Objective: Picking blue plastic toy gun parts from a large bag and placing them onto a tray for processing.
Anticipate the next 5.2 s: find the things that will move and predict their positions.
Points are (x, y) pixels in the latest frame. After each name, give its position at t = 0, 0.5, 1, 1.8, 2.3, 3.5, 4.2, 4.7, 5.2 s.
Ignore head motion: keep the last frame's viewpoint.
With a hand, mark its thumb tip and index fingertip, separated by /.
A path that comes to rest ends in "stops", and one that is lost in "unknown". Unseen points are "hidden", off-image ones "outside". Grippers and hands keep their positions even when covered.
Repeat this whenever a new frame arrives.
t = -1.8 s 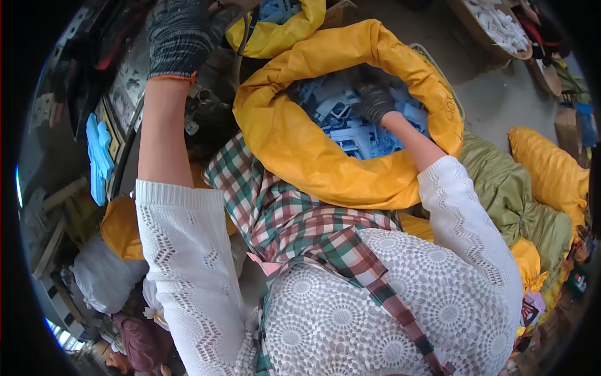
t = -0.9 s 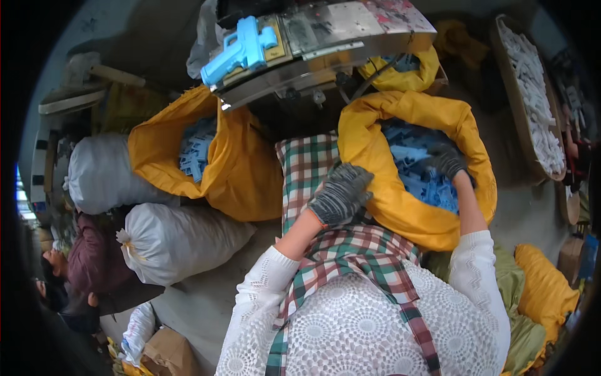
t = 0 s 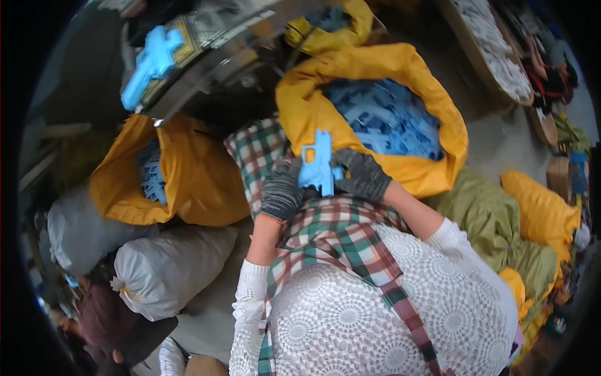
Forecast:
blue plastic toy gun shell: (153, 62) (153, 62) (153, 62) (134, 172) hidden hidden hidden hidden hidden
blue plastic toy gun shell: (320, 165) (317, 161) (312, 129) (146, 65) (149, 63) (149, 63) (164, 49) (136, 176) hidden
blue plastic toy gun shell: hidden hidden hidden hidden hidden (285, 121) (274, 77) (144, 63) (150, 60)
left hand: (309, 190)/(299, 157) (272, 174)/(257, 155) (163, 90)/(120, 85) (140, 183)/(110, 181) (234, 185)/(223, 165) (260, 146)/(273, 128) (154, 78)/(138, 54) (147, 186)/(116, 181) (220, 192)/(211, 172)
right hand: (338, 185)/(334, 164) (343, 178)/(341, 157) (349, 151)/(346, 118) (186, 47)/(171, 32) (383, 102)/(387, 84) (335, 136)/(319, 108) (333, 115)/(328, 53) (185, 47)/(168, 33) (351, 107)/(346, 97)

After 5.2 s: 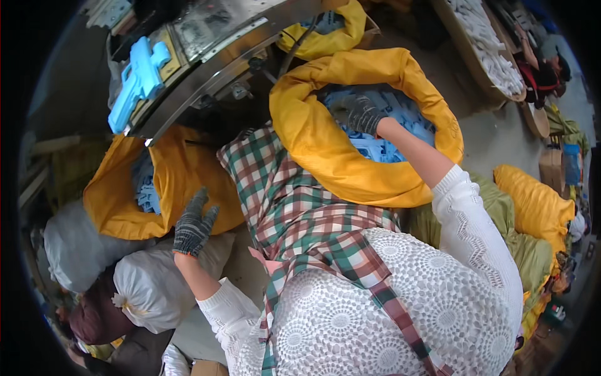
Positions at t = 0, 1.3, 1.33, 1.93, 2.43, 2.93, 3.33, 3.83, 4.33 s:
blue plastic toy gun shell: (140, 78) (140, 78) (140, 78) (126, 93) (102, 169) hidden hidden hidden hidden
blue plastic toy gun shell: hidden (318, 136) (309, 132) (294, 118) (153, 85) (139, 86) stops
blue plastic toy gun shell: hidden hidden hidden hidden hidden hidden hidden (322, 131) (286, 99)
left hand: (214, 210)/(204, 191) (299, 175)/(283, 142) (292, 171)/(280, 143) (132, 115)/(106, 105) (128, 182)/(102, 184) (180, 197)/(167, 179) (228, 197)/(219, 175) (299, 164)/(292, 139) (187, 140)/(176, 128)
right hand: (337, 119)/(331, 110) (336, 154)/(328, 117) (334, 150)/(326, 112) (333, 143)/(326, 96) (202, 81)/(176, 57) (316, 74)/(304, 70) (359, 119)/(349, 108) (338, 112)/(329, 85) (325, 127)/(317, 90)

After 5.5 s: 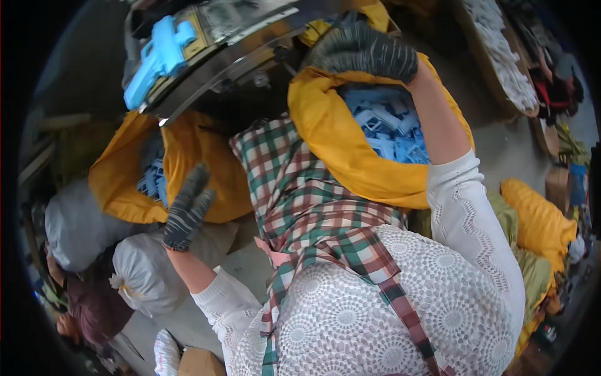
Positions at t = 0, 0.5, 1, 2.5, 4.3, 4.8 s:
blue plastic toy gun shell: (158, 58) (158, 58) (158, 58) (115, 160) hidden hidden
blue plastic toy gun shell: hidden hidden (354, 138) (172, 59) (164, 61) (171, 49)
blue plastic toy gun shell: hidden hidden hidden hidden (305, 122) (269, 59)
left hand: (209, 193)/(199, 168) (260, 195)/(252, 170) (340, 153)/(328, 123) (137, 171)/(109, 175) (255, 135)/(254, 122) (162, 84)/(145, 61)
right hand: (329, 71)/(314, 61) (386, 126)/(383, 119) (375, 119)/(365, 110) (218, 55)/(198, 36) (340, 134)/(328, 108) (305, 83)/(296, 32)

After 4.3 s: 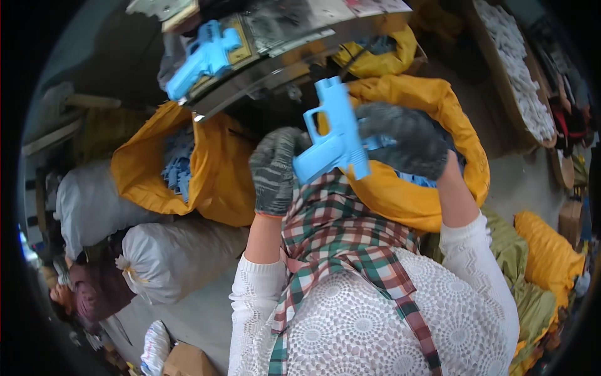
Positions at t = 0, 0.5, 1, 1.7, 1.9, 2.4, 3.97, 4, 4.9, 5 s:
blue plastic toy gun shell: (204, 58) (212, 48) hidden hidden hidden hidden hidden hidden hidden hidden
blue plastic toy gun shell: (336, 136) (311, 73) (210, 56) (202, 61) (202, 61) (202, 61) (146, 122) (146, 132) hidden hidden
blue plastic toy gun shell: hidden hidden hidden hidden hidden hidden hidden hidden (371, 108) (348, 124)
large yellow sack of blue parts: (411, 155) (411, 155) (411, 155) (400, 147) (402, 140) (403, 139) (407, 146) stops
left hand: (287, 143)/(287, 131) (198, 81)/(184, 55) (180, 175)/(153, 165) (361, 204)/(370, 184) (355, 202)/(362, 188) (350, 205)/(361, 191) (160, 143)/(129, 140) (160, 148)/(130, 144) (305, 160)/(297, 127) (337, 158)/(331, 120)
right hand: (369, 152)/(361, 127) (344, 101)/(341, 51) (250, 49)/(234, 26) (457, 158)/(466, 152) (452, 112)/(456, 102) (461, 137)/(473, 120) (235, 49)/(220, 31) (236, 47)/(221, 29) (391, 98)/(384, 88) (380, 111)/(369, 98)

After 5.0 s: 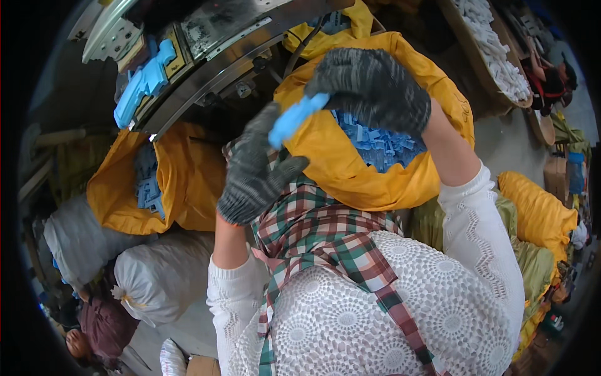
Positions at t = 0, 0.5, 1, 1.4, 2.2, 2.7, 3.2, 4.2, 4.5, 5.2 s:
blue plastic toy gun shell: (144, 82) (144, 82) (115, 135) hidden hidden hidden hidden hidden hidden hidden
blue plastic toy gun shell: (297, 117) (289, 58) (153, 71) (145, 79) (145, 79) (145, 79) (145, 79) hidden hidden hidden
blue plastic toy gun shell: hidden hidden hidden hidden (362, 95) (293, 129) (275, 96) (142, 85) stops
left hand: (295, 154)/(283, 115) (193, 109)/(152, 97) (138, 160)/(110, 154) (175, 189)/(147, 175) (252, 210)/(242, 190) (284, 172)/(275, 146) (154, 136)/(122, 135) (194, 181)/(175, 168) (256, 185)/(251, 167) (242, 164)/(251, 145)
right hand: (333, 96)/(318, 84) (341, 85)/(329, 42) (206, 65)/(183, 39) (220, 43)/(205, 26) (366, 91)/(371, 72) (312, 137)/(300, 92) (326, 119)/(323, 85) (273, 65)/(266, 51) (354, 124)/(360, 112) (306, 183)/(286, 170)

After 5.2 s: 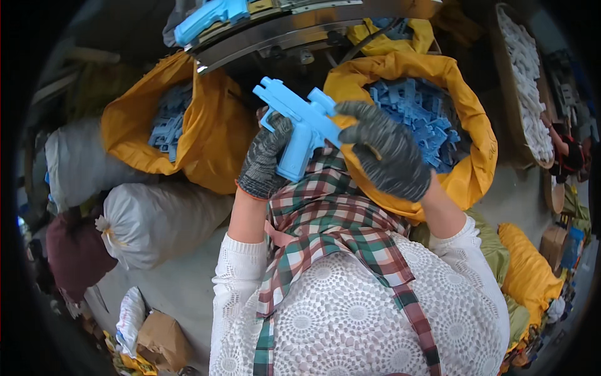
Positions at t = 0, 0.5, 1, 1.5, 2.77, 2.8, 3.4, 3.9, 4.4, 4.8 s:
blue plastic toy gun shell: (300, 122) (340, 95) (282, 23) (222, 10) (222, 10) (222, 10) (229, 5) (145, 113) hidden hidden
blue plastic toy gun shell: hidden hidden hidden hidden (330, 117) (330, 117) (357, 80) (233, 16) (254, 2) (254, 2)
left hand: (286, 124)/(296, 111) (202, 59)/(179, 46) (196, 66)/(179, 45) (199, 124)/(172, 104) (313, 140)/(309, 107) (311, 139)/(307, 106) (210, 33)/(199, 3) (155, 126)/(124, 116) (322, 151)/(312, 125) (329, 162)/(329, 147)
right hand: (347, 161)/(333, 142) (377, 126)/(376, 88) (326, 54)/(321, 10) (308, 8)/outside (374, 135)/(365, 100) (369, 136)/(362, 101) (382, 111)/(392, 68) (265, 7)/outside (386, 94)/(380, 84) (401, 110)/(395, 93)

